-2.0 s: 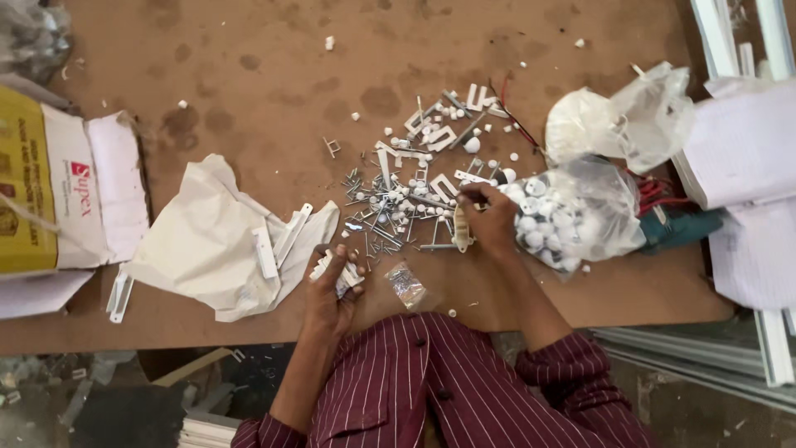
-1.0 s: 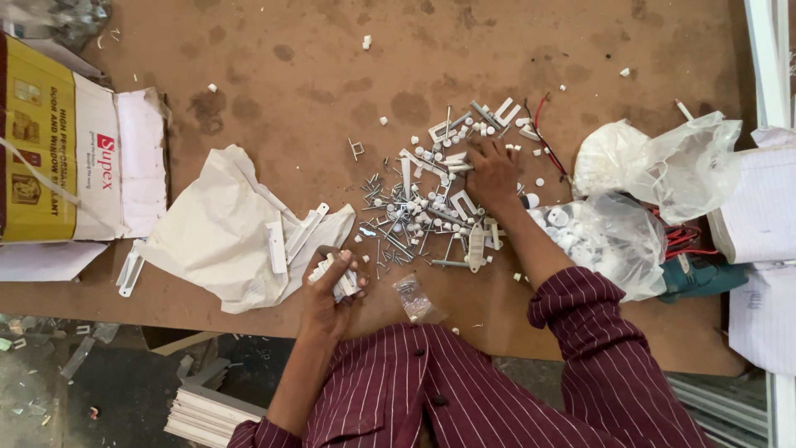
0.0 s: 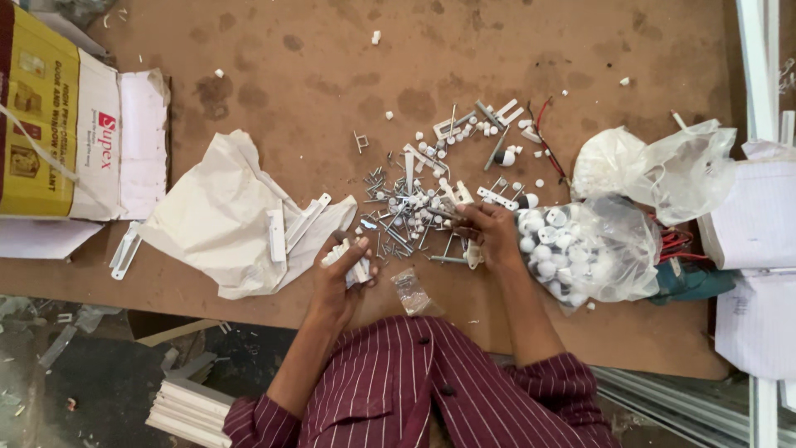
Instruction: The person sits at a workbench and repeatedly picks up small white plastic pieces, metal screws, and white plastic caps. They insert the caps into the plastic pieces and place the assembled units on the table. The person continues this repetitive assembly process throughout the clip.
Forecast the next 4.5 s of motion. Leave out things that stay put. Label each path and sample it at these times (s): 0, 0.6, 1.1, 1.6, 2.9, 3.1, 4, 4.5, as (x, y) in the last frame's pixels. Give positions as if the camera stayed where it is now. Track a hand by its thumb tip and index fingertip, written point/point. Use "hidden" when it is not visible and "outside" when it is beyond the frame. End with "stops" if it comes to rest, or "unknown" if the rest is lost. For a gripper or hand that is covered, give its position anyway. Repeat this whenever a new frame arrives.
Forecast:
white slotted plastic clip: (450, 209) (365, 275) hidden hidden hidden hidden hidden hidden
left hand: (363, 244)/(354, 245) (373, 246)/(357, 233) (372, 247)/(362, 233) (344, 238)/(347, 236) (375, 255)/(368, 244) (374, 254)/(366, 244) (382, 264)/(362, 243) (377, 258)/(360, 243)
right hand: (463, 208)/(458, 210) (400, 250)/(396, 252) (378, 261)/(376, 248) (418, 224)/(418, 213) (458, 206)/(471, 194) (454, 205)/(465, 193) (384, 258)/(380, 261) (496, 229)/(493, 206)

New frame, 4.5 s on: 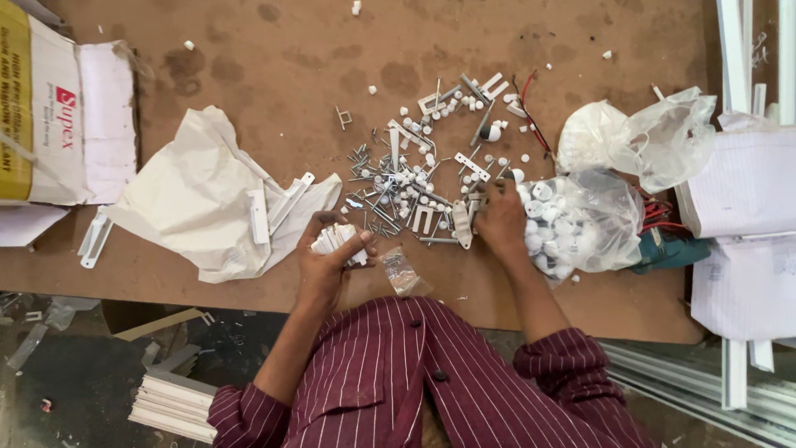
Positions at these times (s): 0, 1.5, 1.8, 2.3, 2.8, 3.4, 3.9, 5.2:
stack of white plastic clips: (340, 241) (345, 241) (352, 242) (342, 248) (328, 248) (312, 251) (351, 245) (337, 260)
white slotted plastic clip: (476, 203) (443, 214) (376, 237) hidden hidden hidden hidden hidden
white slotted plastic clip: (429, 105) (429, 105) (429, 105) (429, 105) (429, 105) (422, 117) (379, 221) hidden
left hand: (364, 236)/(346, 221) (372, 235)/(357, 225) (375, 237)/(362, 225) (363, 241)/(351, 231) (344, 233)/(340, 225) (324, 236)/(322, 229) (373, 238)/(363, 229) (352, 253)/(344, 237)
right hand: (483, 208)/(480, 185) (441, 224)/(448, 210) (384, 238)/(389, 234) (370, 264)/(368, 250) (432, 153)/(428, 132) (423, 121)/(426, 111) (381, 231)/(381, 221) (422, 231)/(429, 206)

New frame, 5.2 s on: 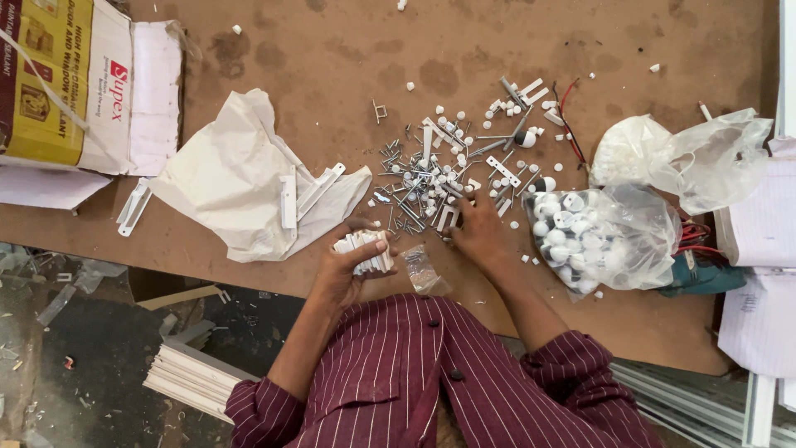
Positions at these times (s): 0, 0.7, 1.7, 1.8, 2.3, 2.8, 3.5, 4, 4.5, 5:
stack of white plastic clips: (364, 250) (364, 252) (370, 265) (370, 266) (376, 265) (379, 269) (362, 253) (358, 259) (316, 240) (253, 201)
white slotted plastic clip: (448, 219) (397, 265) (384, 277) hidden hidden hidden hidden hidden hidden hidden
left hand: (380, 245)/(372, 228) (386, 247)/(378, 231) (386, 271)/(388, 244) (383, 272)/(384, 242) (388, 273)/(387, 238) (391, 276)/(391, 248) (367, 247)/(371, 215) (372, 263)/(378, 218) (337, 240)/(322, 211) (273, 195)/(243, 185)
right hand: (448, 229)/(457, 204) (411, 263)/(403, 252) (401, 261)/(379, 247) (401, 262)/(378, 246) (434, 211)/(432, 189) (462, 209)/(469, 181) (382, 277)/(378, 240) (373, 290)/(369, 254) (409, 266)/(415, 197) (475, 248)/(498, 199)

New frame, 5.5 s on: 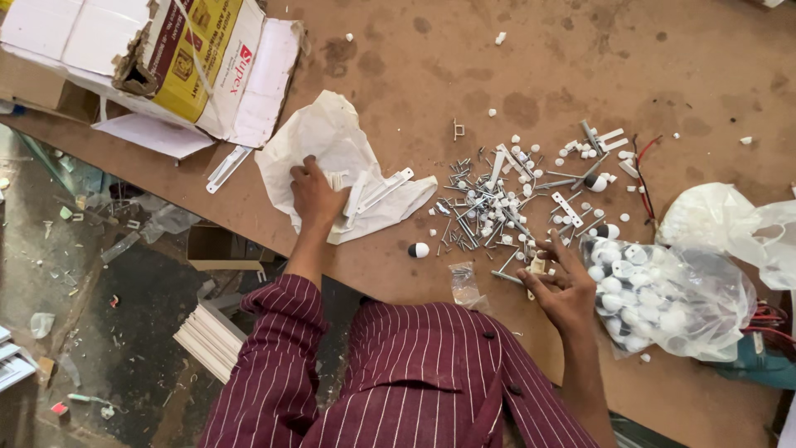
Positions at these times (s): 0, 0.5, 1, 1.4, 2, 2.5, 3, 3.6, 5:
small white plastic cap: (500, 37) (500, 37) (500, 37) (500, 37) (500, 37) (500, 37) (500, 37) (500, 37) (517, 34)
left hand: (353, 189)/(310, 159) (329, 175)/(294, 162) (335, 135)/(330, 131) (469, 123)/(466, 105) (529, 164)/(515, 127) (513, 157)/(508, 150) (499, 180)/(499, 172) (542, 217)/(538, 207) (515, 44)/(511, 37)
right hand: (521, 272)/(553, 229) (520, 271)/(553, 229) (530, 269)/(565, 228) (551, 275)/(592, 241) (555, 268)/(593, 236) (543, 267)/(581, 232) (538, 275)/(575, 238) (568, 258)/(558, 240) (572, 264)/(562, 266)

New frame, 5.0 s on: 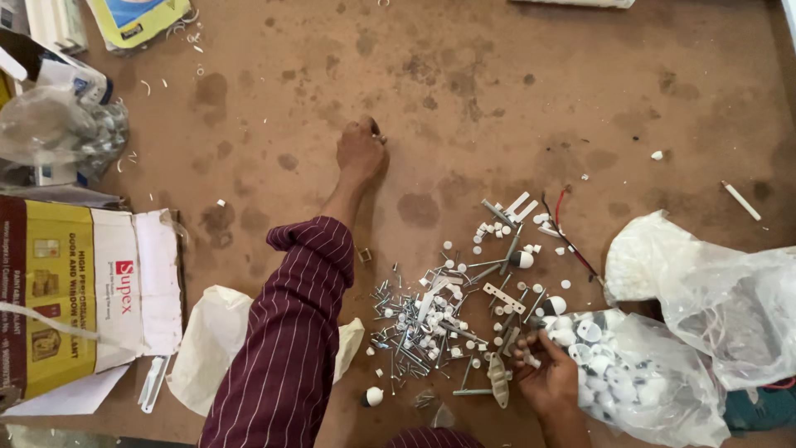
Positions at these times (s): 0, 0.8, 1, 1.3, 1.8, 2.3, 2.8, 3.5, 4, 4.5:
handful of small white caps: (527, 357) (491, 352) (481, 351) (503, 354) (524, 357) (490, 354) (481, 375) (509, 377) (506, 360) (502, 358)
small white plastic cap: (221, 202) (221, 202) (221, 202) (221, 202) (221, 180) (334, 236) hidden hidden hidden hidden
left hand: (382, 138)/(376, 133) (489, 365)/(487, 351) (466, 347)/(466, 333) (250, 228)/(249, 221) (219, 179)/(209, 180) (339, 246)/(339, 242) (476, 377)/(470, 365) (472, 223)/(469, 204) (485, 222)/(490, 205) (498, 224)/(496, 211)
right hand: (545, 332)/(534, 341) (491, 314)/(470, 306) (488, 322)/(467, 321) (509, 324)/(496, 336) (536, 327)/(526, 339) (503, 326)/(487, 335) (491, 344)/(474, 353) (523, 347)/(513, 361) (517, 331)/(509, 347) (513, 332)/(503, 346)

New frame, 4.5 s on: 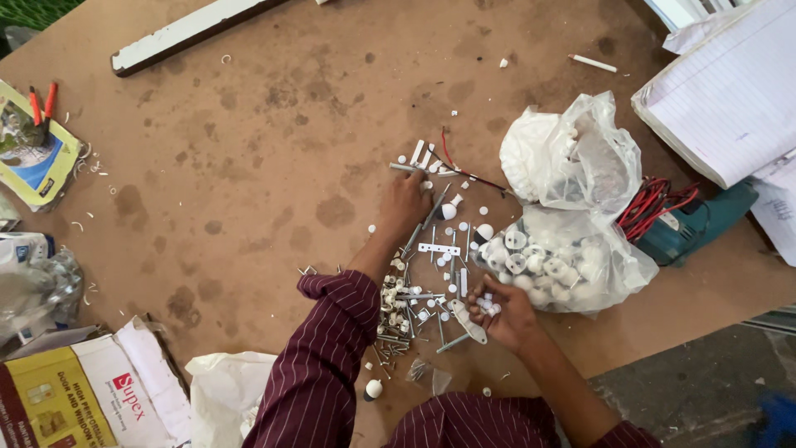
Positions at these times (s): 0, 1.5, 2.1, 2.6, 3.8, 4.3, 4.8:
handful of small white caps: (488, 304) (487, 319) (490, 303) (492, 308) hidden (475, 325) (491, 316)
left hand: (431, 190)/(425, 180) (385, 240)/(366, 223) (399, 235)/(385, 229) (388, 238)/(383, 232) (470, 354)/(463, 324) (359, 257)/(348, 245) (368, 260)/(363, 258)
right hand: (488, 276)/(483, 293) (485, 289)/(479, 304) (487, 273)/(481, 289) (490, 279)/(485, 296) (454, 301)/(438, 307) (466, 295)/(463, 311) (476, 287)/(486, 307)

